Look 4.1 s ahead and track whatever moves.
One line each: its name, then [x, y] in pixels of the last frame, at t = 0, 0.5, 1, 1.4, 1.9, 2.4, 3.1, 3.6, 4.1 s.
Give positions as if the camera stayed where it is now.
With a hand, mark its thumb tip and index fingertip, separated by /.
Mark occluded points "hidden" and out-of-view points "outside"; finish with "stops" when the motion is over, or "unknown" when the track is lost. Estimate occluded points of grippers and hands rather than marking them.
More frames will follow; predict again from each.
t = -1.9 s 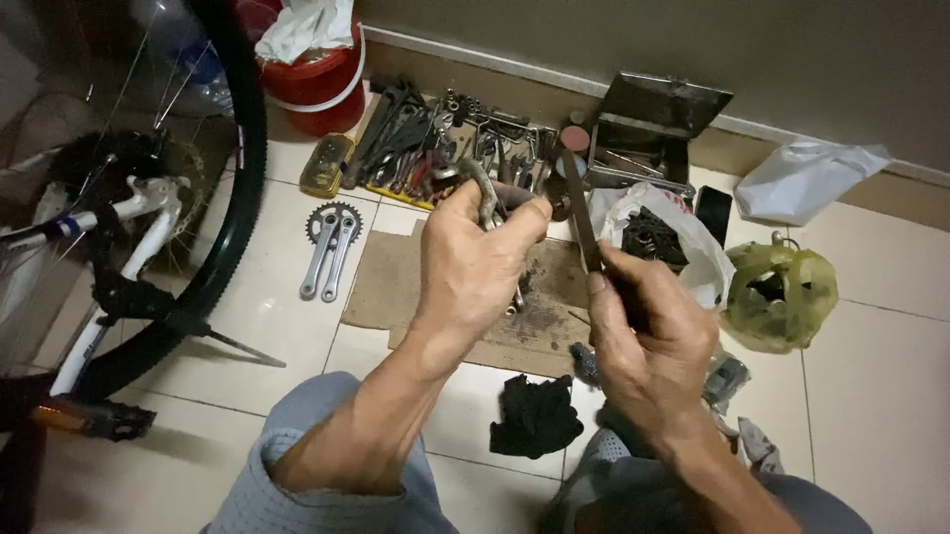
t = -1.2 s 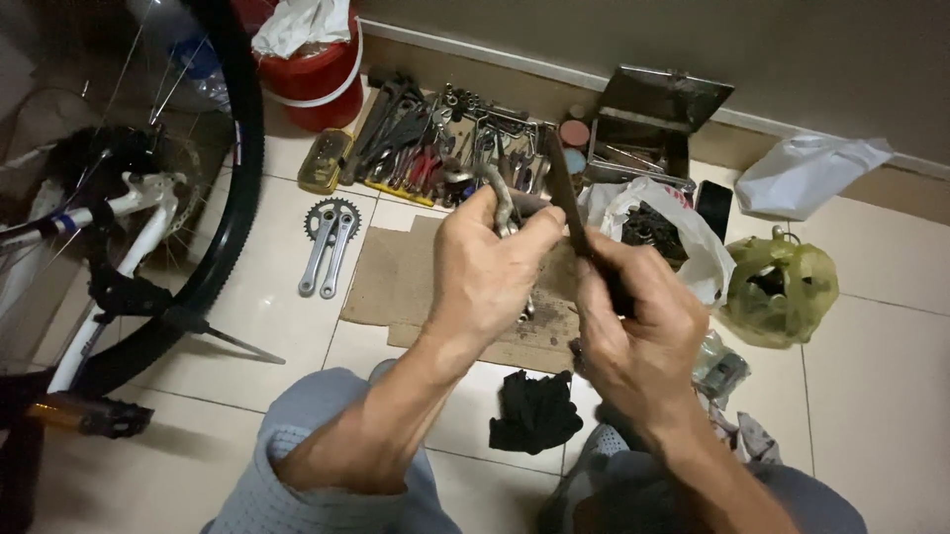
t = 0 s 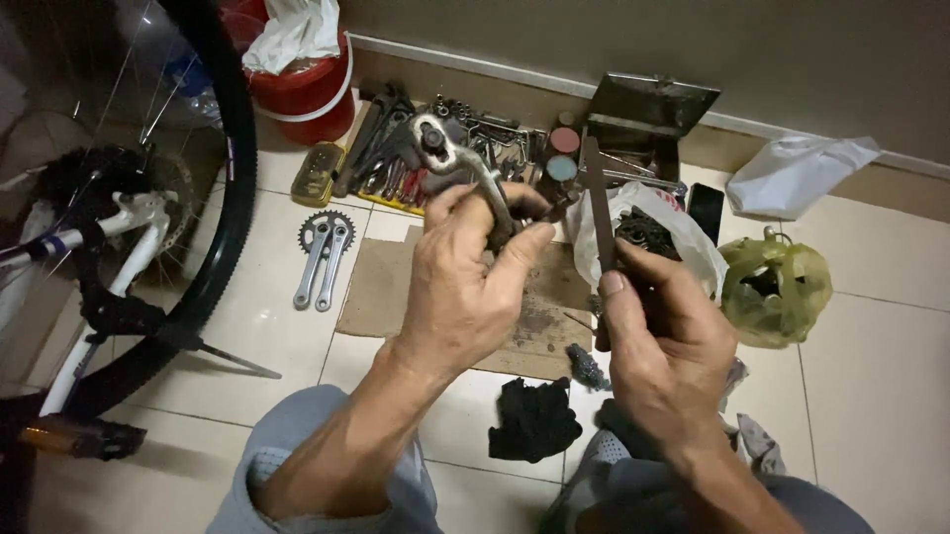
metal bicycle brake caliper: [496, 215] [501, 213] [512, 216] [520, 219] [524, 225] [530, 223] [516, 223] [496, 220] [517, 224]
flat metal file: [604, 237] [590, 248] [583, 245] [590, 242] [588, 244] [589, 238] [617, 219] [602, 237] [589, 245]
left hand: [539, 234]/[540, 210] [537, 231]/[536, 214] [540, 239]/[543, 227] [552, 249]/[554, 238] [552, 252]/[555, 243] [554, 256]/[548, 259] [556, 254]/[552, 236] [538, 236]/[538, 214] [552, 245]/[547, 226]
right hand: [615, 284]/[618, 245] [603, 293]/[606, 262] [595, 285]/[592, 261] [602, 282]/[596, 262] [604, 285]/[594, 274] [601, 282]/[595, 261] [627, 263]/[628, 226] [613, 288]/[618, 249] [608, 285]/[599, 271]

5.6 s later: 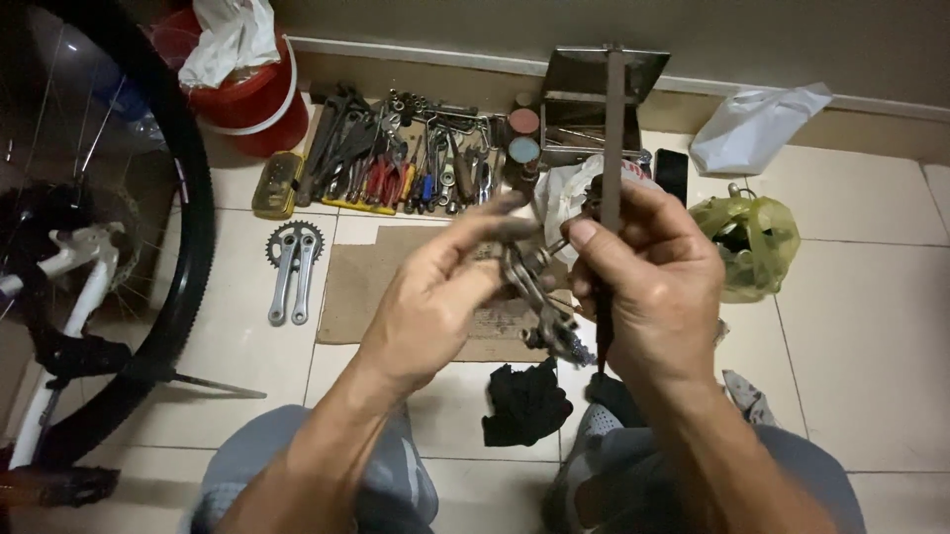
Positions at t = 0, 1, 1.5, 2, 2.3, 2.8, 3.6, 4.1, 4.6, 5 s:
metal bicycle brake caliper: [525, 274] [503, 273] [451, 277] [460, 281] [460, 280] [487, 296] [493, 297] [488, 294] [492, 302] [489, 306]
flat metal file: [612, 200] [599, 223] [553, 265] [548, 262] [544, 259] [550, 236] [542, 225] [549, 247] [550, 222] [548, 241]
left hand: [496, 270]/[536, 233] [533, 272]/[532, 231] [471, 225]/[478, 202] [470, 218]/[490, 239] [469, 213]/[439, 291] [502, 240]/[518, 246] [508, 239]/[514, 241] [505, 236]/[511, 244] [509, 244]/[522, 243] [506, 251]/[517, 250]
right hand: [576, 230]/[597, 188] [591, 240]/[582, 210] [565, 303]/[561, 259] [556, 290]/[554, 255] [553, 288]/[547, 256] [565, 266]/[552, 238] [555, 262]/[549, 233] [558, 273]/[549, 243] [560, 256]/[552, 225] [564, 276]/[552, 239]

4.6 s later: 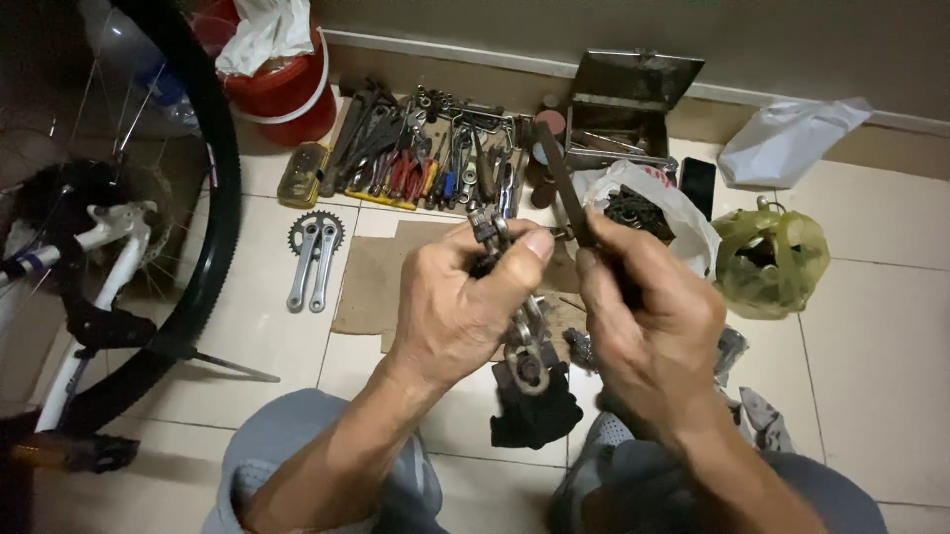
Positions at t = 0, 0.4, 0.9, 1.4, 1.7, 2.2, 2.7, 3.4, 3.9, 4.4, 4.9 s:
metal bicycle brake caliper: [515, 300] [512, 303] [511, 286] [522, 290] [521, 290] [516, 282] [473, 261] [492, 253] [477, 252] [488, 257] [494, 259]
flat metal file: [579, 223] [576, 242] [590, 237] [580, 240] [583, 248] [596, 225] [577, 250] [584, 242] [592, 253] [577, 260] [576, 251]
left hand: [537, 242]/[548, 243] [534, 249]/[543, 249] [556, 273]/[535, 222] [572, 276]/[544, 234] [578, 282]/[540, 235] [558, 271]/[545, 237] [437, 171]/[524, 216] [430, 188]/[534, 209] [513, 222]/[516, 201] [519, 256]/[524, 219] [525, 264]/[532, 209]
right hand: [587, 257]/[580, 226] [590, 278]/[580, 240] [598, 283]/[594, 236] [593, 278]/[584, 238] [590, 283]/[587, 242] [605, 259]/[605, 213] [586, 280]/[589, 233] [593, 279]/[593, 237] [601, 286]/[601, 246] [584, 284]/[578, 251] [584, 277]/[573, 253]

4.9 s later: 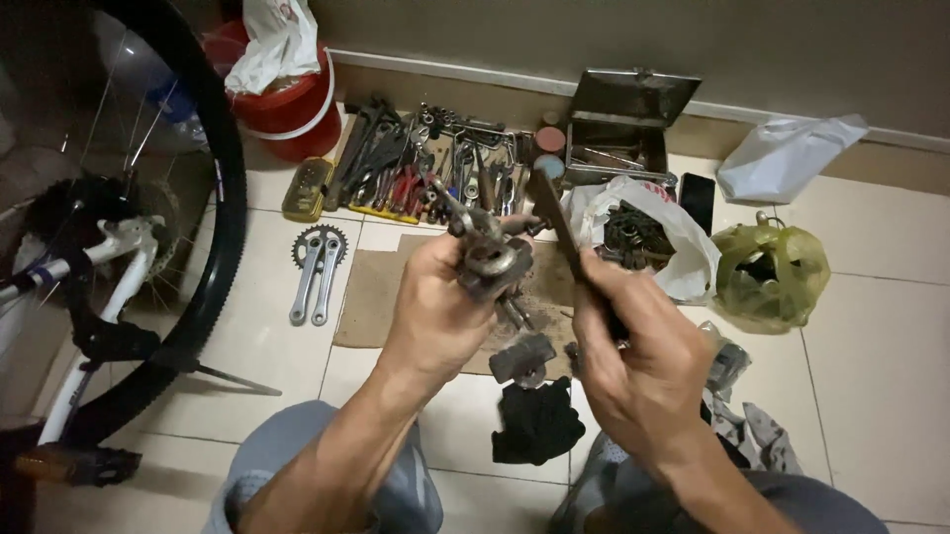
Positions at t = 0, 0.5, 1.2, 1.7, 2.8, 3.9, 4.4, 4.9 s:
metal bicycle brake caliper: [496, 271] [517, 284] [507, 289] [481, 265] [458, 233] [470, 243] [452, 236] [467, 243]
flat metal file: [576, 264] [580, 249] [573, 263] [592, 244] [567, 251] [561, 256] [560, 268] [566, 236]
left hand: [526, 277]/[533, 223] [546, 267]/[553, 238] [537, 265]/[547, 232] [526, 245]/[543, 222] [509, 244]/[501, 243] [498, 246]/[524, 248] [496, 240]/[503, 235] [512, 242]/[519, 244]
right hand: [584, 289]/[573, 266] [585, 278]/[585, 246] [588, 296]/[578, 266] [600, 288]/[611, 239] [573, 279]/[570, 253] [570, 283]/[563, 259] [571, 297]/[560, 270] [580, 266]/[569, 243]

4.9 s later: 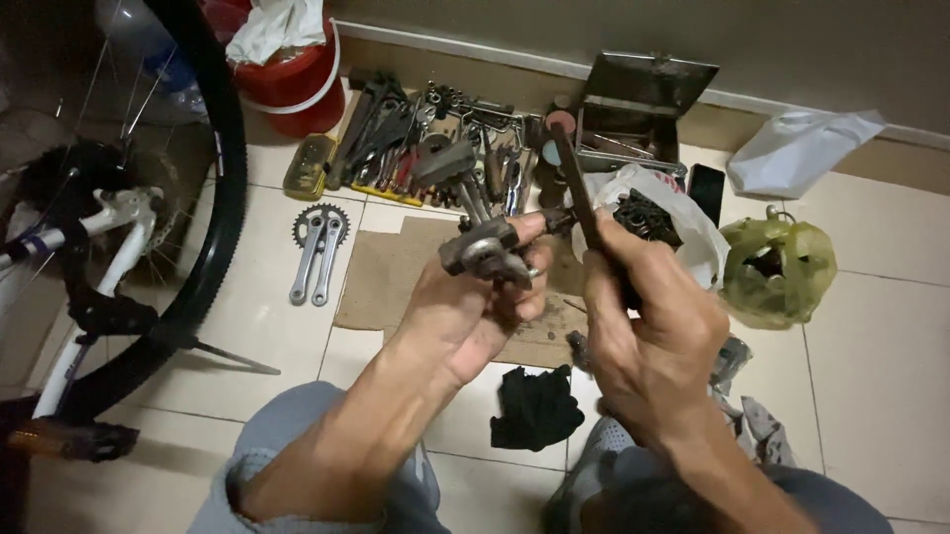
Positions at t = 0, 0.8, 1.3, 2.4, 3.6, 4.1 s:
metal bicycle brake caliper: [482, 227] [483, 232] [473, 222] [507, 268] [527, 276] [532, 276]
flat metal file: [588, 223] [588, 231] [581, 249] [589, 258] stops
left hand: [530, 228]/[536, 229] [525, 228]/[541, 231] [524, 224]/[528, 225] [539, 227]/[561, 209] [560, 273]/[563, 224] [561, 275]/[567, 227]
right hand: [600, 255]/[591, 231] [589, 263]/[595, 237] [584, 281]/[576, 256] [594, 299]/[596, 261] [600, 291]/[597, 256] [597, 290]/[598, 251]

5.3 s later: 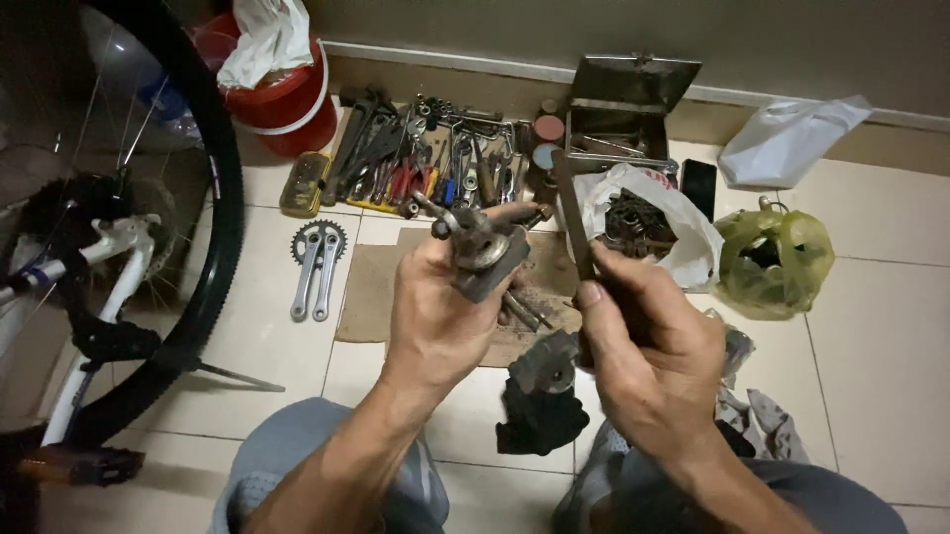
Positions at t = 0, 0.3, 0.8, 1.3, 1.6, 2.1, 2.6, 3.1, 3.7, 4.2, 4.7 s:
metal bicycle brake caliper: [497, 271] [530, 288] [478, 256] [496, 265] [513, 277] [558, 241] [532, 255] [494, 236] stops
flat metal file: [583, 261] [581, 253] [608, 233] [612, 260] [631, 249] [652, 242] [635, 258] [616, 273] [586, 264] stops
left hand: [523, 265]/[530, 228] [542, 266]/[556, 237] [525, 240]/[539, 268] [545, 255]/[560, 280] [522, 234]/[553, 281] [586, 304]/[573, 264] [579, 295]/[574, 246] [546, 260]/[532, 226] [541, 252]/[536, 243] stops
right hand: [588, 294]/[589, 253] [585, 283]/[585, 239] [609, 270]/[621, 209] [581, 272]/[581, 265] [599, 265]/[597, 261] [627, 249]/[620, 247] [605, 268]/[601, 263] [616, 292]/[617, 232] [591, 293]/[591, 244] [596, 287]/[594, 242] [589, 296]/[583, 251]

